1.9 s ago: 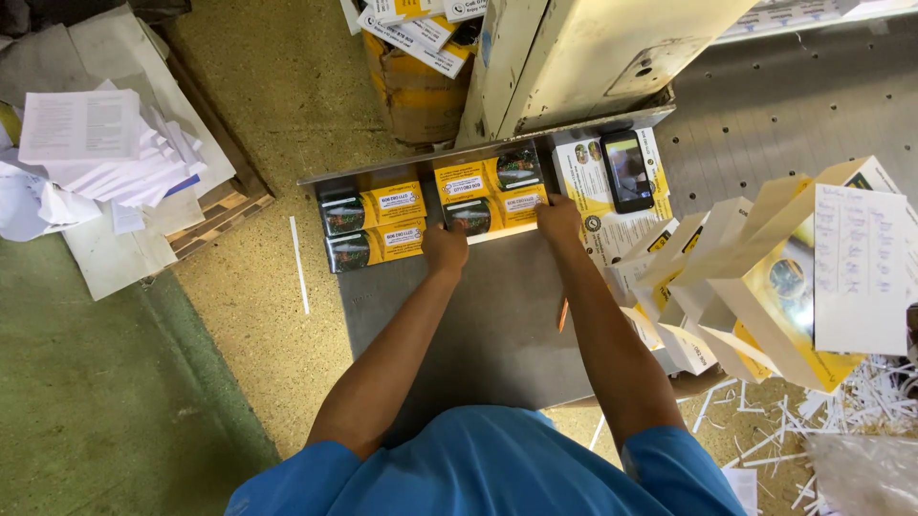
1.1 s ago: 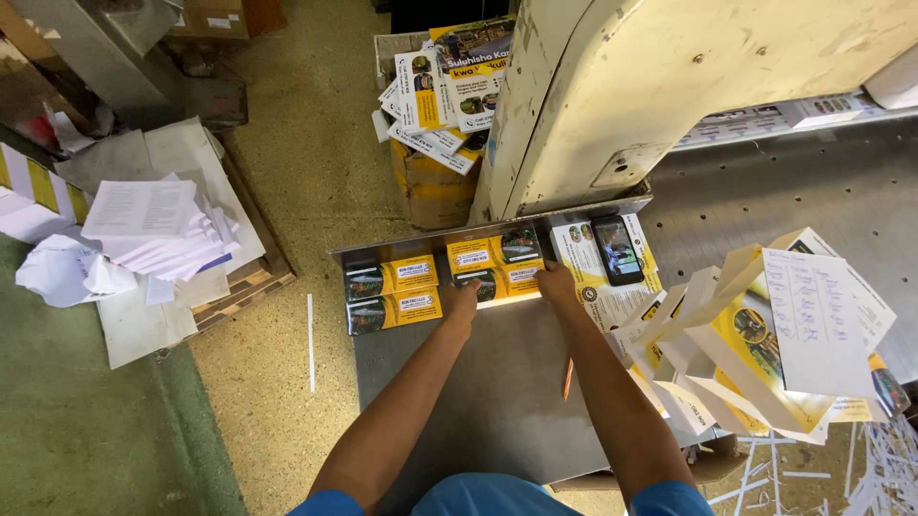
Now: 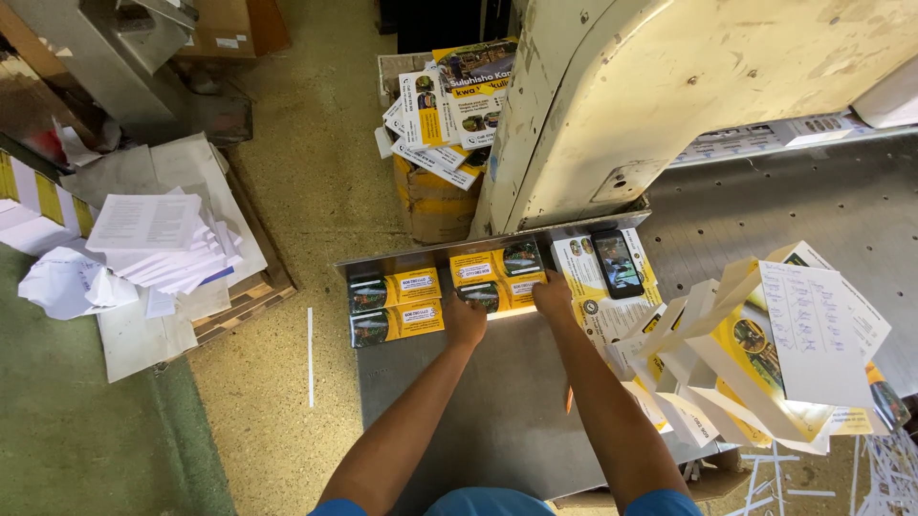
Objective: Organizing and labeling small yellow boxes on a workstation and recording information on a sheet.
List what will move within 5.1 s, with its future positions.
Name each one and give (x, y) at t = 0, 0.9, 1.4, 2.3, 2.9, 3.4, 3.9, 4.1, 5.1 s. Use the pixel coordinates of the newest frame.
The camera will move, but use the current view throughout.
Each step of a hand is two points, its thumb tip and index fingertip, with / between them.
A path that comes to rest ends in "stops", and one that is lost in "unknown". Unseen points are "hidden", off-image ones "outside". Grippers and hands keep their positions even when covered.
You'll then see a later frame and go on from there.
thick stack of yellow printed cards: hidden hidden (871, 368) (868, 369) (876, 365) outside outside (634, 428) (439, 394)
left hand: (477, 305)/(456, 293) (476, 340)/(462, 311) (459, 429)/(468, 434) (537, 470)/(532, 455) (517, 479)/(509, 450) (490, 474)/(488, 451) (472, 405)/(524, 414) (415, 389)/(494, 400) (404, 418)/(383, 370)
right hand: (532, 287)/(537, 273) (532, 479)/(524, 477) outside (892, 412)/(880, 424) (906, 400)/(889, 399) outside outside (742, 490)/(722, 421) (484, 419)/(495, 372)

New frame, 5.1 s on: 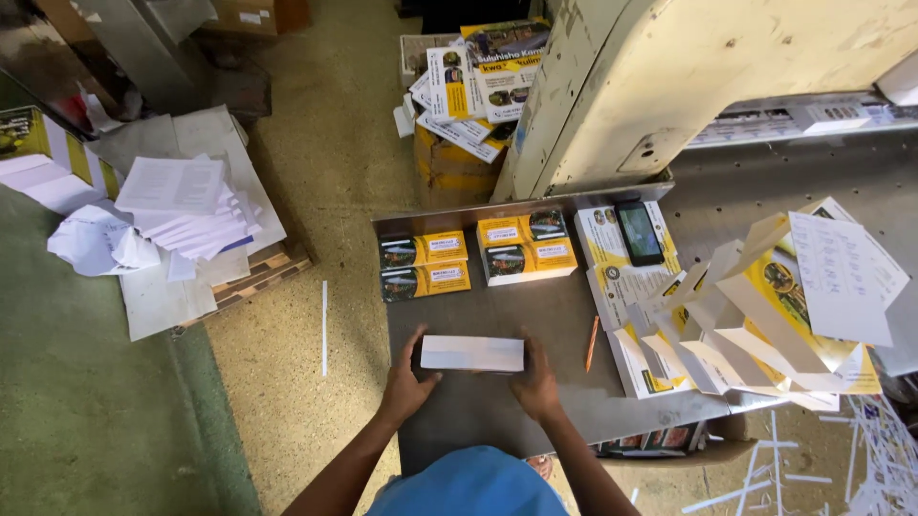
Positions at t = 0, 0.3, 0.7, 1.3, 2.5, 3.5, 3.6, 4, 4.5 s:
thick stack of yellow printed cards: (472, 353) (473, 358) (473, 354) (522, 324) (530, 236) stops
left hand: (439, 372)/(421, 327) (443, 374)/(421, 330) (445, 369)/(423, 332) (498, 332)/(481, 314) (516, 233)/(494, 238) (513, 236)/(488, 253) (514, 235)/(486, 253) (515, 237)/(490, 260) (512, 238)/(490, 252)
right hand: (512, 380)/(524, 336) (502, 381)/(527, 337) (501, 373)/(525, 337) (552, 323)/(556, 313) (562, 228)/(569, 226) (559, 233)/(569, 230) stops

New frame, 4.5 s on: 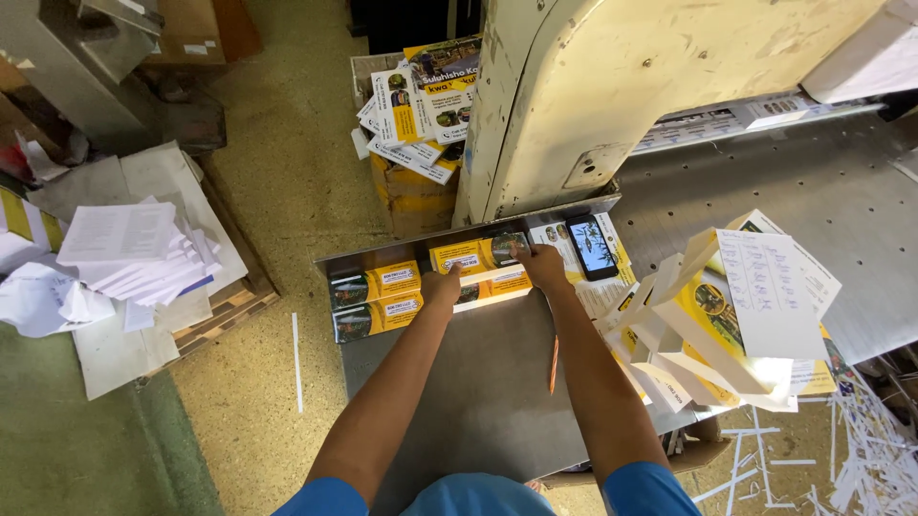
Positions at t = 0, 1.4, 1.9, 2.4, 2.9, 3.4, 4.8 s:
stack of yellow printed cards: hidden (809, 338) (817, 354) outside (626, 482) (452, 390) (502, 313)
left hand: (465, 265)/(446, 280) (447, 416)/(453, 416) (502, 428)/(505, 427) (596, 465)/(609, 480) (535, 435)/(555, 450) (428, 420)/(408, 376) (484, 322)/(465, 327)
right hand: (512, 252)/(520, 253) (844, 367)/(801, 379) (838, 386)/(813, 382) outside (677, 495)/(653, 469) (485, 410)/(499, 372) (536, 309)/(541, 306)

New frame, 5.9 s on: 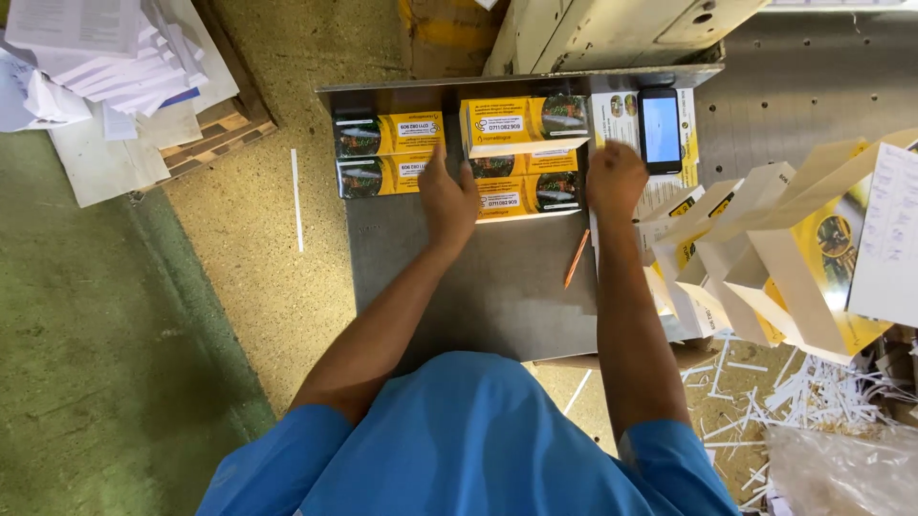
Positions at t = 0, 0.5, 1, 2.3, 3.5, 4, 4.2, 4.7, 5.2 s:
thick stack of yellow printed cards: (526, 122) (524, 122) (526, 116) (508, 118) (529, 142) stops
left hand: (466, 166)/(444, 150) (482, 127)/(469, 154) (477, 127)/(471, 143) (454, 131)/(452, 136) (517, 101)/(523, 82) (487, 189)/(487, 159) (481, 199)/(485, 160) (497, 166)/(455, 138) (490, 167)/(470, 123)
right hand: (597, 156)/(601, 152) (577, 122)/(581, 128) (577, 126)/(584, 126) (561, 113)/(573, 114) (529, 197)/(526, 203) (531, 193)/(530, 206) (532, 191)/(531, 204) (549, 205)/(536, 219) (539, 196)/(533, 209)

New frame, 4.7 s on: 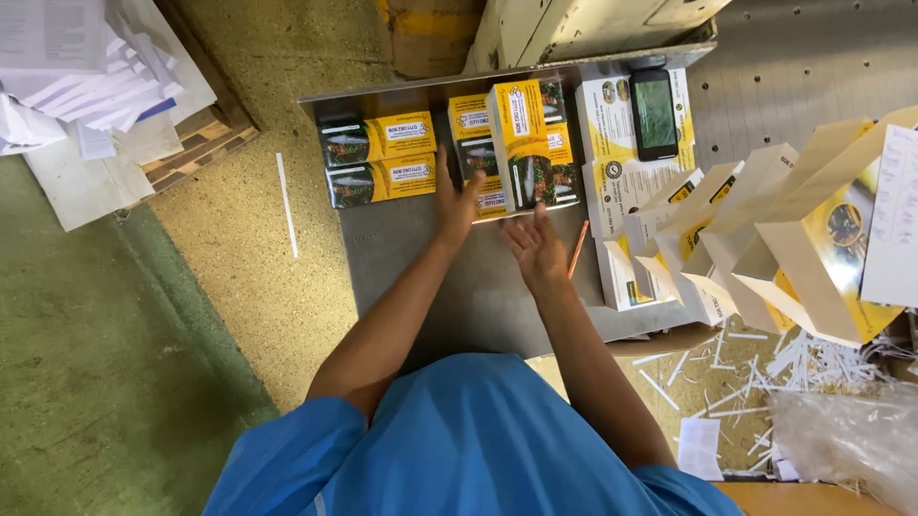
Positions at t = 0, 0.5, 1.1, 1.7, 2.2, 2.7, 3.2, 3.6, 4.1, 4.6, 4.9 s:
thick stack of yellow printed cards: (524, 146) (527, 142) (546, 139) (552, 154) stops
stack of yellow printed cards: (522, 195) (529, 190) (546, 188) (541, 192) stops
stack of yellow printed cards: (515, 151) (524, 146) (538, 145) (527, 152) stops
stack of yellow printed cards: (506, 109) (513, 107) (530, 105) (526, 109) (526, 109) (526, 109) (526, 109) (526, 109) (526, 109) hidden hidden
thin stack of yellow printed cards: (382, 181) (382, 181) (382, 181) (382, 181) (382, 181) (382, 177) (381, 198) (382, 139) (374, 197) (446, 304) (451, 313)
thin stack of yellow printed cards: (377, 139) (377, 139) (377, 139) (377, 139) (377, 139) (377, 139) (377, 139) (378, 141) (370, 199) (445, 310) (450, 315)
left hand: (489, 170)/(444, 142) (481, 170)/(458, 126) (496, 163)/(472, 124) (500, 214)/(482, 177) (496, 227)/(474, 188) (340, 191)/(321, 185) (334, 208)/(315, 201) (329, 145)/(304, 147) (334, 195)/(318, 184) (404, 331)/(387, 308) (422, 337)/(379, 300)
right hand: (544, 205)/(531, 218) (534, 196)/(528, 209) (552, 193)/(548, 205) (534, 244)/(535, 235) (491, 297)/(502, 265) (466, 290)/(467, 280) (422, 200)/(432, 183) (422, 141)/(439, 138) (407, 209)/(432, 182) (489, 314)/(484, 300) (491, 332)/(514, 282)

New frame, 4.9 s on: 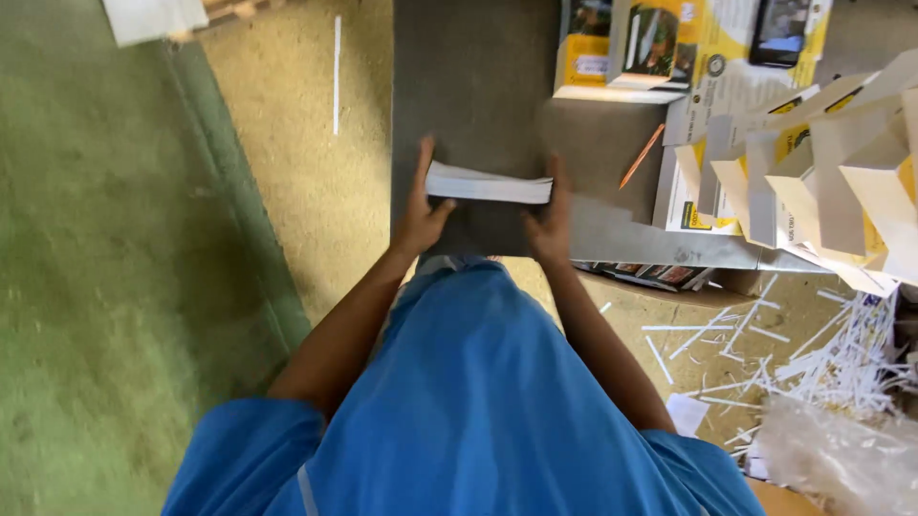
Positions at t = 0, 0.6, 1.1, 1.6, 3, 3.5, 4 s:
thin stack of yellow printed cards: (488, 186) (485, 171) (456, 171) (461, 171) (453, 177) stops
thin stack of yellow printed cards: (488, 182) (484, 168) (451, 169) (457, 168) (453, 179) stops
left hand: (454, 192)/(419, 138) (446, 180)/(436, 153) (462, 175)/(469, 163) (478, 177)/(485, 173) (488, 175)/(482, 162) (489, 177)/(479, 169) (466, 166)/(485, 154)
right hand: (525, 210)/(565, 161) (521, 197)/(540, 171) (493, 179)/(511, 169) (501, 200)/(513, 195) (484, 199)/(492, 200) (490, 201)/(495, 201) (486, 202)/(503, 203)

